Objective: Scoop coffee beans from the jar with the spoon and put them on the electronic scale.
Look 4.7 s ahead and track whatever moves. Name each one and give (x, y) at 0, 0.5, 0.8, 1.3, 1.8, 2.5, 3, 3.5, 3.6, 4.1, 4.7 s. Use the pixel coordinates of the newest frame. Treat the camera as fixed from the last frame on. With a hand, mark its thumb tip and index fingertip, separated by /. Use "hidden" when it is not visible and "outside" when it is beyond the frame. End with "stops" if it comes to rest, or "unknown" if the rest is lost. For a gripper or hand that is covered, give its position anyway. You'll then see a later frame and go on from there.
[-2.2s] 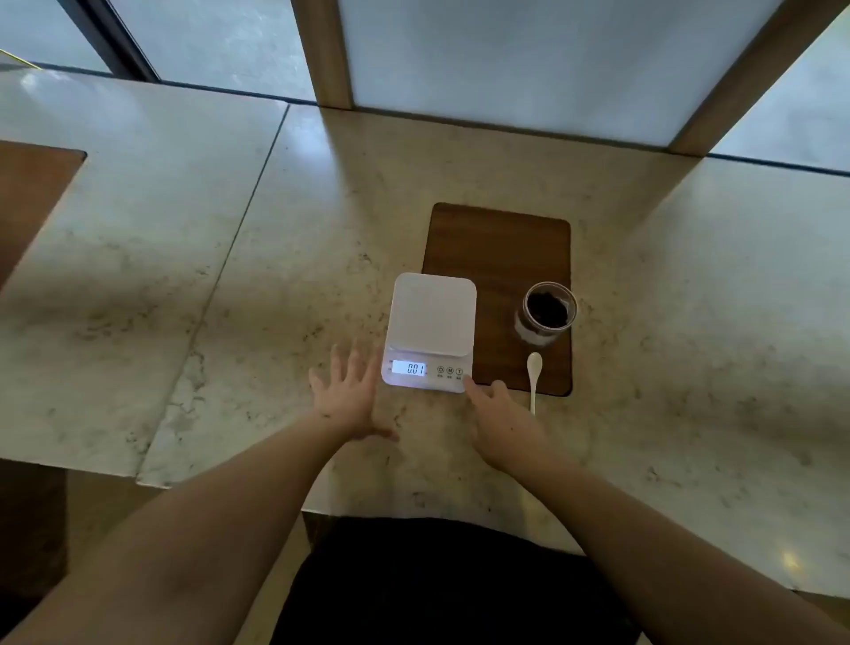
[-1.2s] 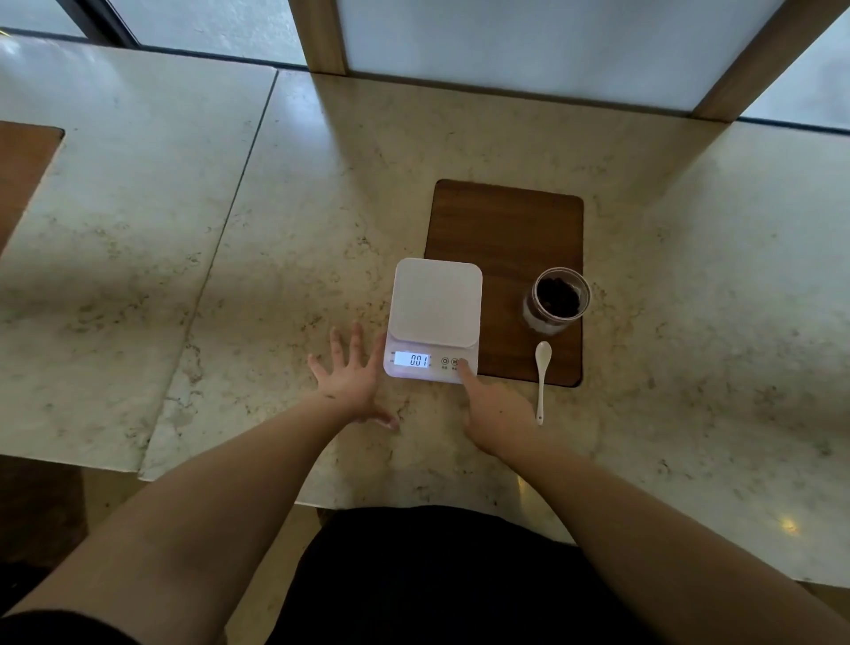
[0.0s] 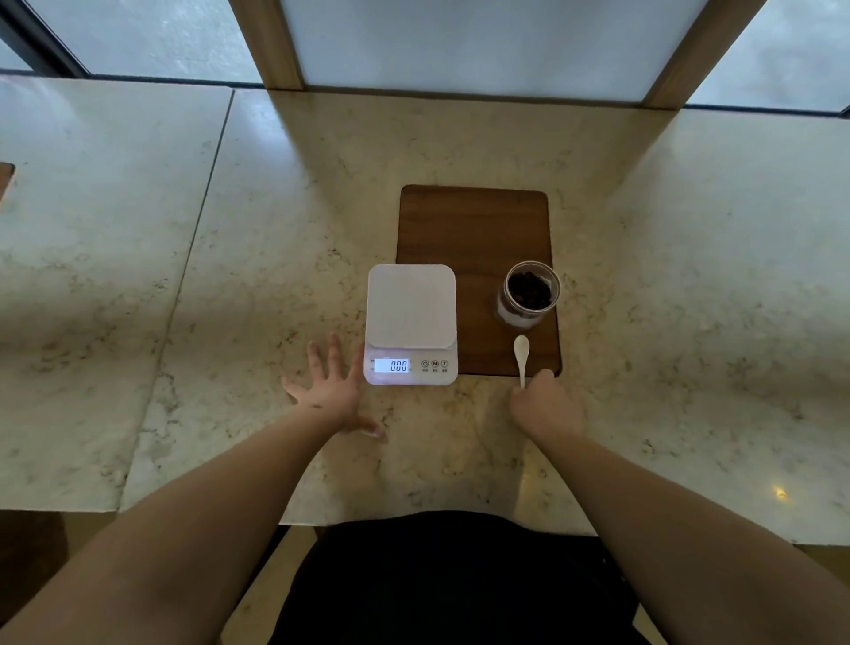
white plastic spoon: (522, 360) (503, 355) (510, 301) (555, 286) (545, 296) (540, 304) (538, 303) (543, 290) (542, 296) (541, 304) (538, 303)
right hand: (521, 388)/(532, 392) (506, 381)/(508, 397) (539, 318)/(535, 339) (589, 298)/(584, 311) (572, 306)/(565, 316) (561, 315)/(545, 323) (562, 317)/(545, 325) (573, 306)/(566, 318) (569, 311)/(561, 322) (563, 313)/(543, 325) (561, 316)/(540, 326)

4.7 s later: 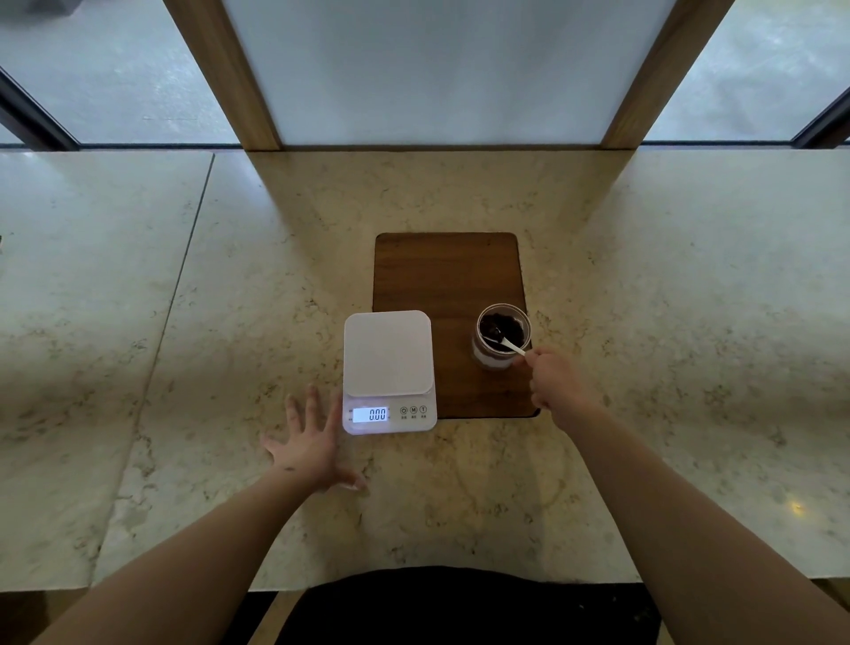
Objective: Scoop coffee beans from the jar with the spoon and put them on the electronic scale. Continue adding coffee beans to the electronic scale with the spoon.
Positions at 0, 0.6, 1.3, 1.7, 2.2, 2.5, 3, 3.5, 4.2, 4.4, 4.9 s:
white plastic spoon: (509, 344) (513, 341) (497, 332) (431, 346) (410, 355) (414, 350) (409, 347) (407, 332) (498, 322) (514, 327) (515, 334)
spoonful of coffee beans: (495, 334) (498, 329) (480, 319) (416, 337) (395, 346) (399, 341) (391, 348) stops
right hand: (534, 356)/(514, 367) (541, 356)/(524, 366) (529, 347)/(505, 357) (458, 360)/(445, 369) (438, 363)/(420, 375) (440, 359)/(426, 371) (432, 354)/(434, 367) (432, 356)/(434, 360) (525, 342)/(512, 354) (542, 348)/(530, 364) (543, 351)/(532, 365)

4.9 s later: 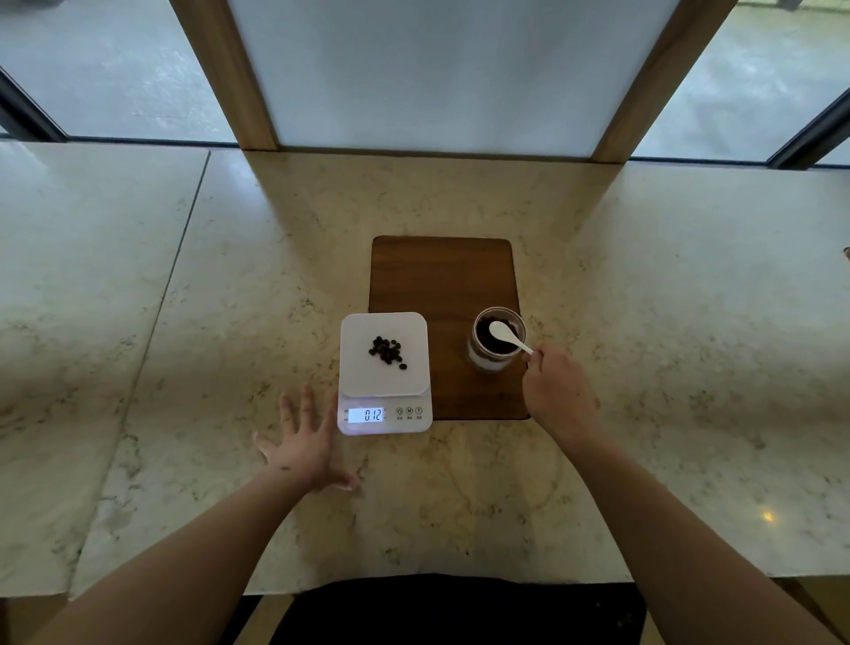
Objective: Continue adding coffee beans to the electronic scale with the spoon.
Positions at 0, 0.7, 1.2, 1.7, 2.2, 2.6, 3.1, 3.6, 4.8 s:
right hand: (539, 353)/(528, 366) (540, 351)/(534, 359) (550, 350)/(541, 353) (547, 356)/(537, 353) (539, 347)/(531, 356) (534, 361)/(526, 363) (533, 358)/(518, 363) (522, 359)/(513, 362) (521, 354)/(516, 362)

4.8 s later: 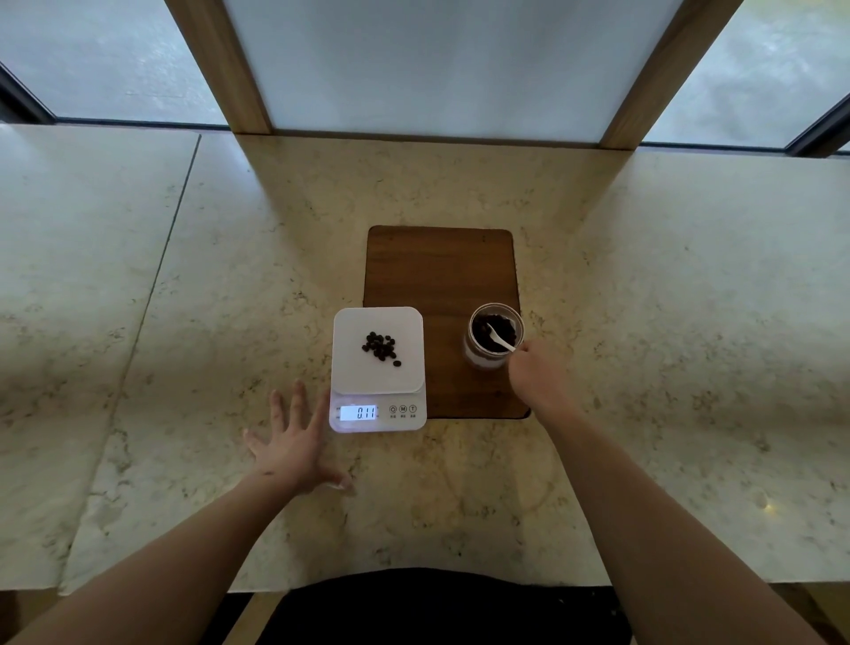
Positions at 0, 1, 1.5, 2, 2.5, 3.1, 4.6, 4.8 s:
white plastic spoon: (501, 340) (496, 341) (495, 340) (496, 339) (501, 338) (504, 334) (425, 339) (420, 342)
spoonful of coffee beans: hidden (484, 328) (484, 325) (486, 322) (491, 322) (492, 319) (413, 328) (407, 331)
right hand: (519, 353)/(514, 361) (520, 367)/(499, 368) (518, 367)/(499, 369) (520, 363)/(500, 369) (525, 363)/(505, 368) (528, 362)/(509, 367) (455, 358)/(435, 368) (449, 358)/(431, 370)

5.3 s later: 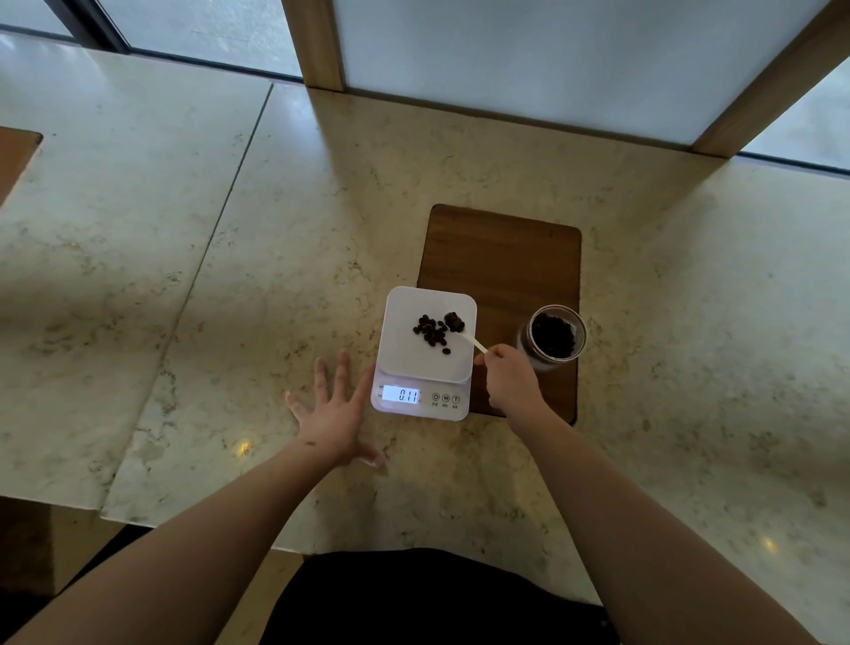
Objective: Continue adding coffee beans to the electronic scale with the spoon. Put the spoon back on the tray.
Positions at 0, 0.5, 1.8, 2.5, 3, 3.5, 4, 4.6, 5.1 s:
white plastic spoon: (467, 336) (466, 338) (477, 368) (534, 408) (538, 402) stops
right hand: (493, 354)/(475, 364) (487, 354)/(476, 367) (483, 406)/(472, 419) (530, 440)/(522, 459) (537, 435)/(530, 449) (535, 437)/(540, 444) (534, 438)/(538, 450) stops

